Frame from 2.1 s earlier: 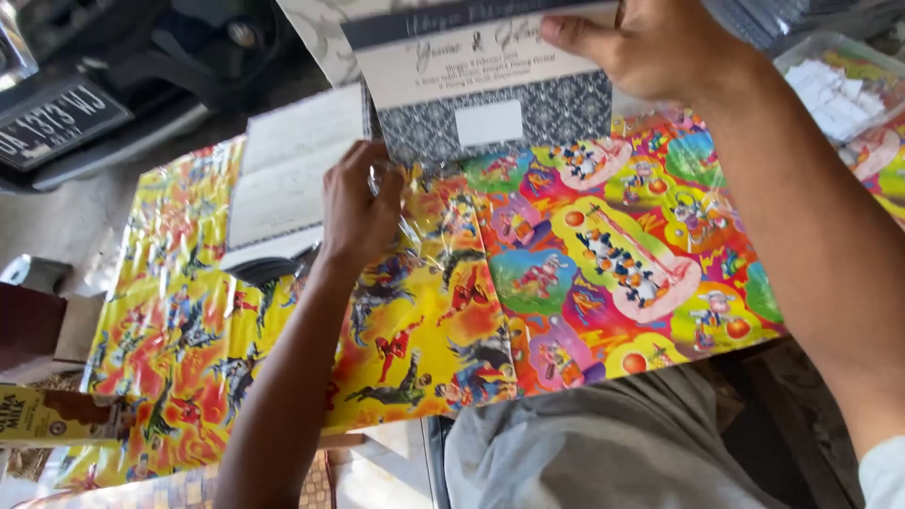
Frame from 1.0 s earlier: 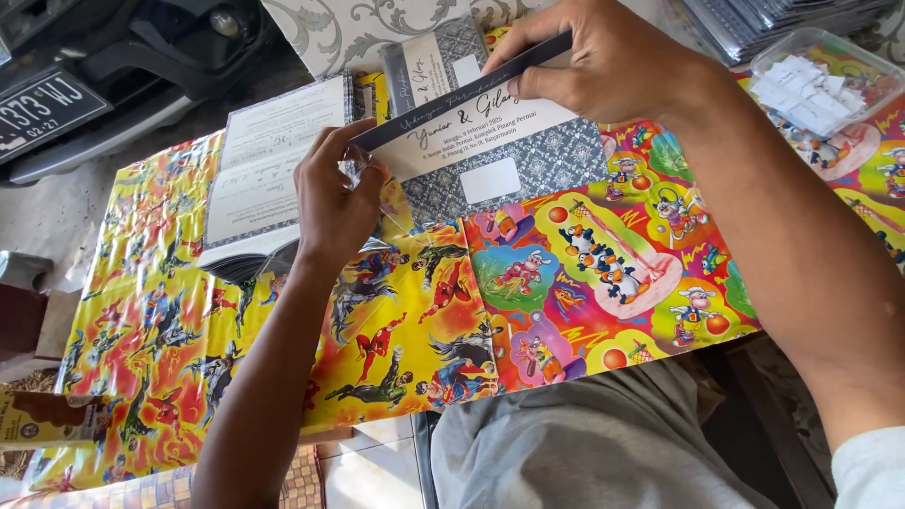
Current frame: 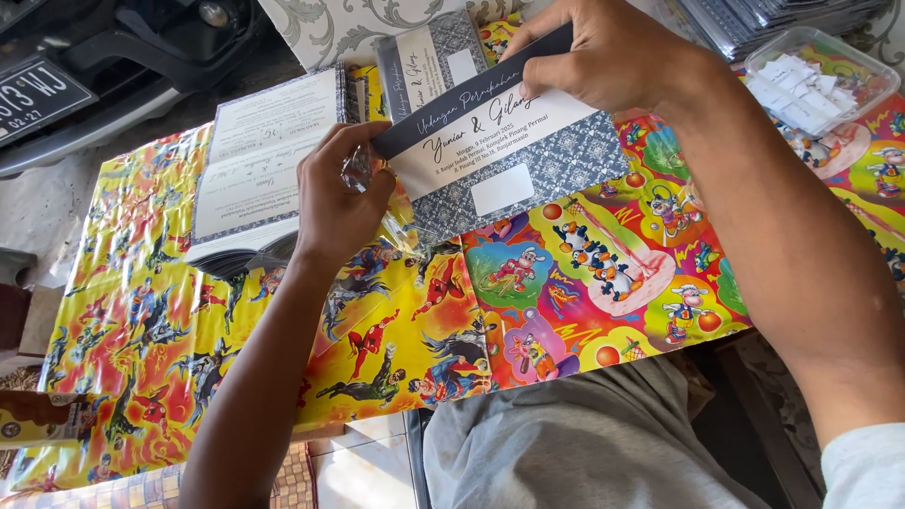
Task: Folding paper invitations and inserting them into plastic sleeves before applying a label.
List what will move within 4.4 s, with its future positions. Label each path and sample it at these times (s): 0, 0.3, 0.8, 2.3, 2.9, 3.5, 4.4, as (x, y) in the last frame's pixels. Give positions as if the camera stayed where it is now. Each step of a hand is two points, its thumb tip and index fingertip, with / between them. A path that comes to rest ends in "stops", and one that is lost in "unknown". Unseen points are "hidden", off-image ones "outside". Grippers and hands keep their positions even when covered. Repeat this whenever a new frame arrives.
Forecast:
navy and cream paper invitation: (499, 141) (499, 148) (490, 131) (444, 157) (406, 143) (388, 157) (359, 200)
clear plastic sleeve: (385, 212) (388, 216) (374, 200) (363, 192) (341, 187) (336, 190) (346, 206)
left hand: (382, 173)/(389, 126) (398, 170)/(397, 126) (445, 227)/(355, 86) (464, 243)/(385, 104) (442, 224)/(355, 99) (448, 221)/(361, 100) (462, 225)/(379, 107)
right hand: (522, 88)/(504, 67) (516, 93)/(499, 70) (515, 86)/(510, 46) (478, 78)/(484, 52) (490, 52)/(487, 45) (465, 85)/(457, 70) (446, 131)/(415, 115)

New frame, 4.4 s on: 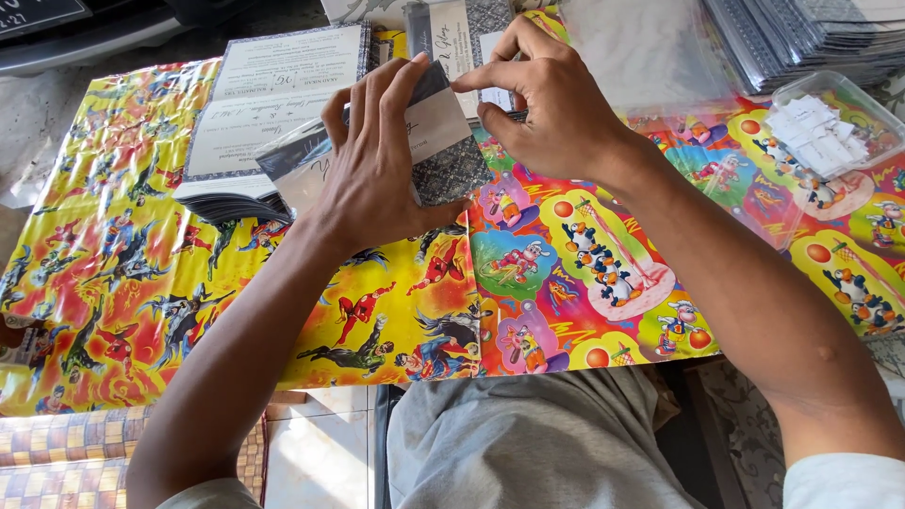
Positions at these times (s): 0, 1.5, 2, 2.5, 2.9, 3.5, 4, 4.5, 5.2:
navy and cream paper invitation: (379, 158) (400, 203) (398, 211) (399, 218) (401, 218) (401, 219) (405, 216) (407, 214) (400, 139)
clear plastic sleeve: (365, 163) (400, 203) (398, 211) (399, 218) (401, 218) (401, 219) (409, 215) (411, 212) (405, 125)
small white paper label: hidden hidden hidden hidden (795, 104) (809, 88) (586, 69) (481, 188) (421, 147)
left hand: (478, 204)/(420, 64) (418, 121)/(407, 104) (401, 108)/(422, 132) (414, 136)/(427, 135) (450, 163)/(431, 132) (442, 157)/(434, 135) (444, 147)/(444, 142) (435, 133)/(445, 140) (342, 57)/(340, 56)
right hand: (480, 103)/(452, 81) (732, 41)/(744, 41) (796, 123)/(825, 117) (794, 128)/(808, 109) (798, 111)/(812, 105) (823, 77)/(830, 71) (613, 78)/(606, 53) (502, 157)/(492, 161) (538, 17)/(540, 25)

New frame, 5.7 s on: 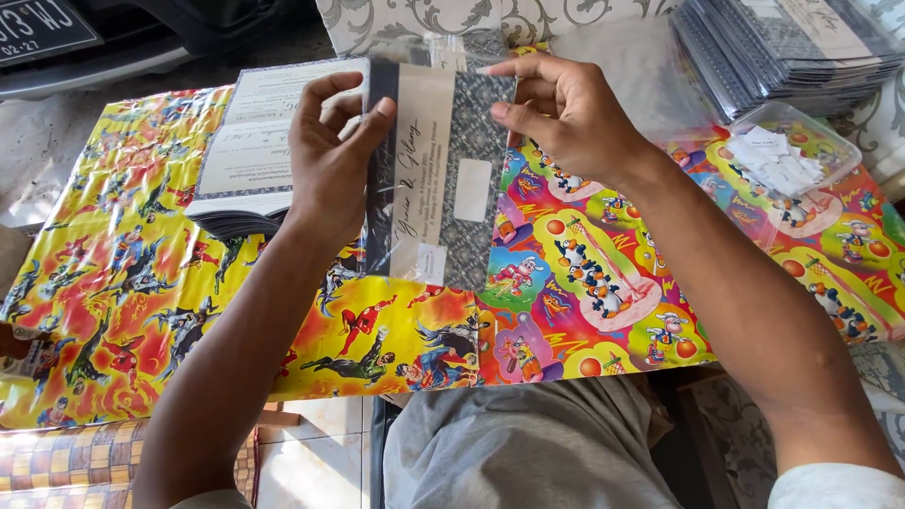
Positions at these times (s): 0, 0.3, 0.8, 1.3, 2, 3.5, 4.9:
navy and cream paper invitation: (436, 177) (497, 224) (505, 256) (511, 255) (512, 254) (512, 255) (509, 263)
clear plastic sleeve: (436, 170) (497, 219) (505, 253) (511, 252) (511, 251) (512, 255) (509, 263)
small white paper label: (430, 263) (518, 297) (523, 314) (531, 311) stops
left hand: (384, 105)/(359, 86) (418, 139)/(407, 114) (427, 181)/(437, 169) (426, 185)/(436, 180) (431, 186)/(428, 183) (420, 204)/(431, 199) (414, 210)/(436, 209)
right hand: (497, 113)/(491, 77) (512, 117)/(507, 113) (518, 167)/(511, 163) (524, 164)/(511, 163) (519, 171)/(504, 164) (531, 174)/(522, 177) (439, 186)/(441, 185)

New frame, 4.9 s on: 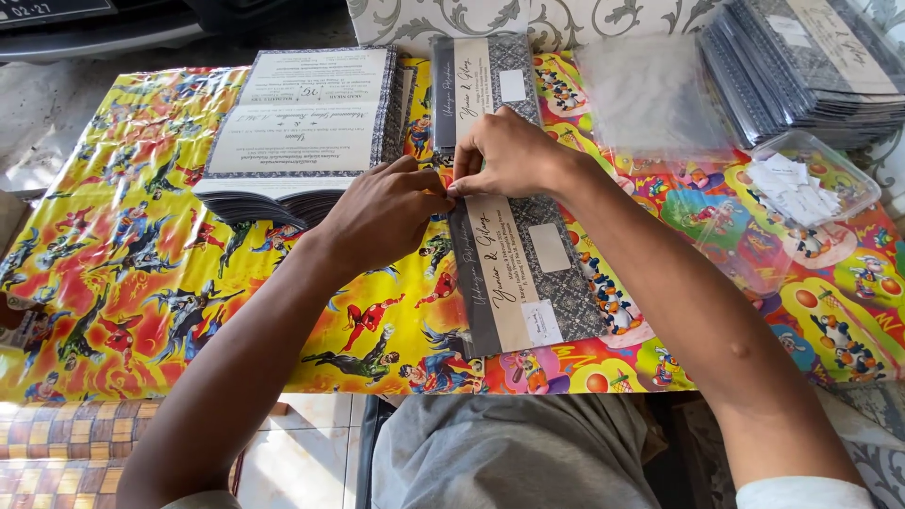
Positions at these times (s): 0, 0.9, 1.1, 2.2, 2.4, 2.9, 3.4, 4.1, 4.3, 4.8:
right hand: (456, 188)/(459, 187) (452, 186)/(456, 185) (454, 188)/(457, 185) (473, 191)/(477, 186) (492, 193)/(504, 179) (549, 185)/(576, 171) (459, 183)/(491, 179) (459, 190)/(488, 177) (471, 189)/(498, 177) (501, 190)/(532, 173)

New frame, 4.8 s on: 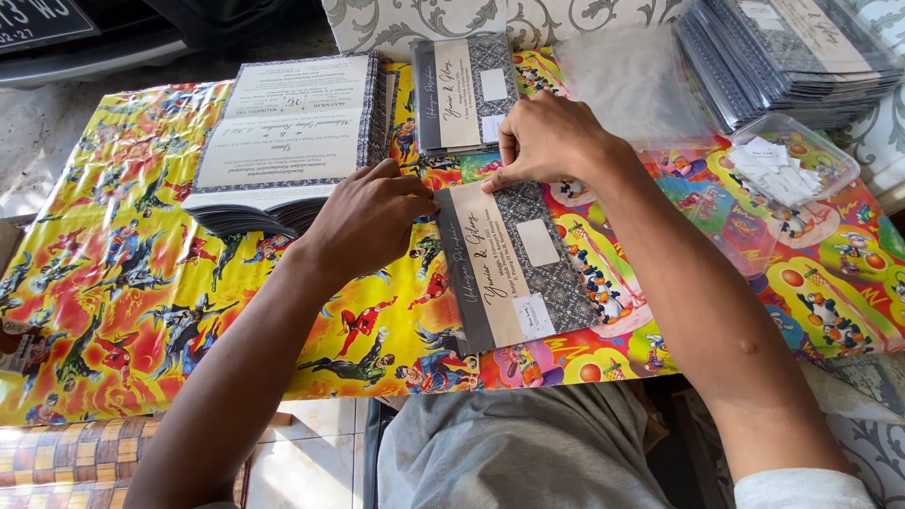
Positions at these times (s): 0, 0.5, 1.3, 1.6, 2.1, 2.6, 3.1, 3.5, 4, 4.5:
navy and cream paper invitation: (515, 262) (515, 262) (519, 263) (521, 263) (522, 264) (523, 260) (464, 128) (474, 36) (464, 17) (475, 88)
clear plastic sleeve: (515, 262) (515, 262) (519, 263) (521, 263) (522, 264) (523, 260) (464, 128) (474, 36) (464, 17) (475, 88)
small white paper label: (533, 315) (533, 315) (537, 317) (539, 317) (540, 317) (544, 317) (477, 217) (439, 133) (464, 94) (478, 129)
left hand: (412, 216)/(440, 204) (406, 217)/(441, 204) (418, 219)/(443, 217) (420, 220)/(440, 219) (455, 217)/(444, 176) (470, 237)/(461, 156) (413, 131)/(352, 69) (398, 125)/(399, 117) (395, 124)/(358, 72) (435, 182)/(432, 139)
right hand: (487, 189)/(516, 171) (523, 186)/(555, 163) (530, 213)/(523, 175) (530, 216)/(530, 184) (528, 217)/(529, 178) (531, 212)/(533, 173) (527, 146)/(531, 143) (505, 76)/(509, 76) (513, 94)/(518, 53) (500, 132)/(521, 105)

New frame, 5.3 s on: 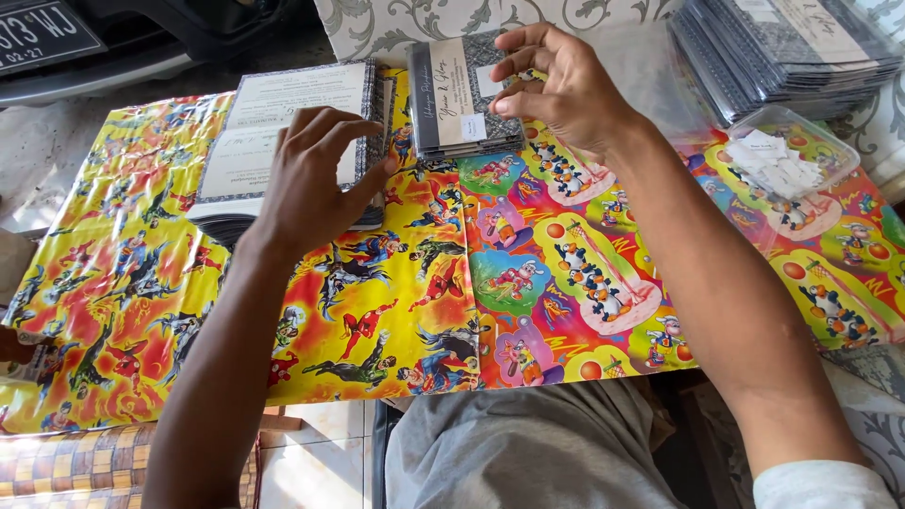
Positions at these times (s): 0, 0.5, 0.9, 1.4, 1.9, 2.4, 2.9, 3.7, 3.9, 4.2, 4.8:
navy and cream paper invitation: (286, 130) (286, 130) (286, 130) (286, 130) (286, 130) (287, 131) (304, 140) (314, 143) (334, 140) (395, 125) (433, 49)
left hand: (393, 167)/(380, 132) (426, 153)/(428, 149) (415, 152)/(413, 153) (371, 133)/(363, 165) (395, 145)/(399, 147) (331, 221)/(327, 176) (321, 207)/(337, 188) (353, 167)/(369, 150) (372, 164)/(386, 147) (416, 160)/(436, 146) (373, 126)/(288, 65)
right hand: (496, 110)/(498, 52) (439, 150)/(443, 101) (424, 156)/(436, 115) (445, 130)/(450, 83) (425, 149)/(438, 96) (445, 133)/(453, 120) (451, 141)/(457, 131) (439, 156)/(440, 149) (422, 138)/(418, 154) (438, 116)/(427, 124) (490, 78)/(492, 48)

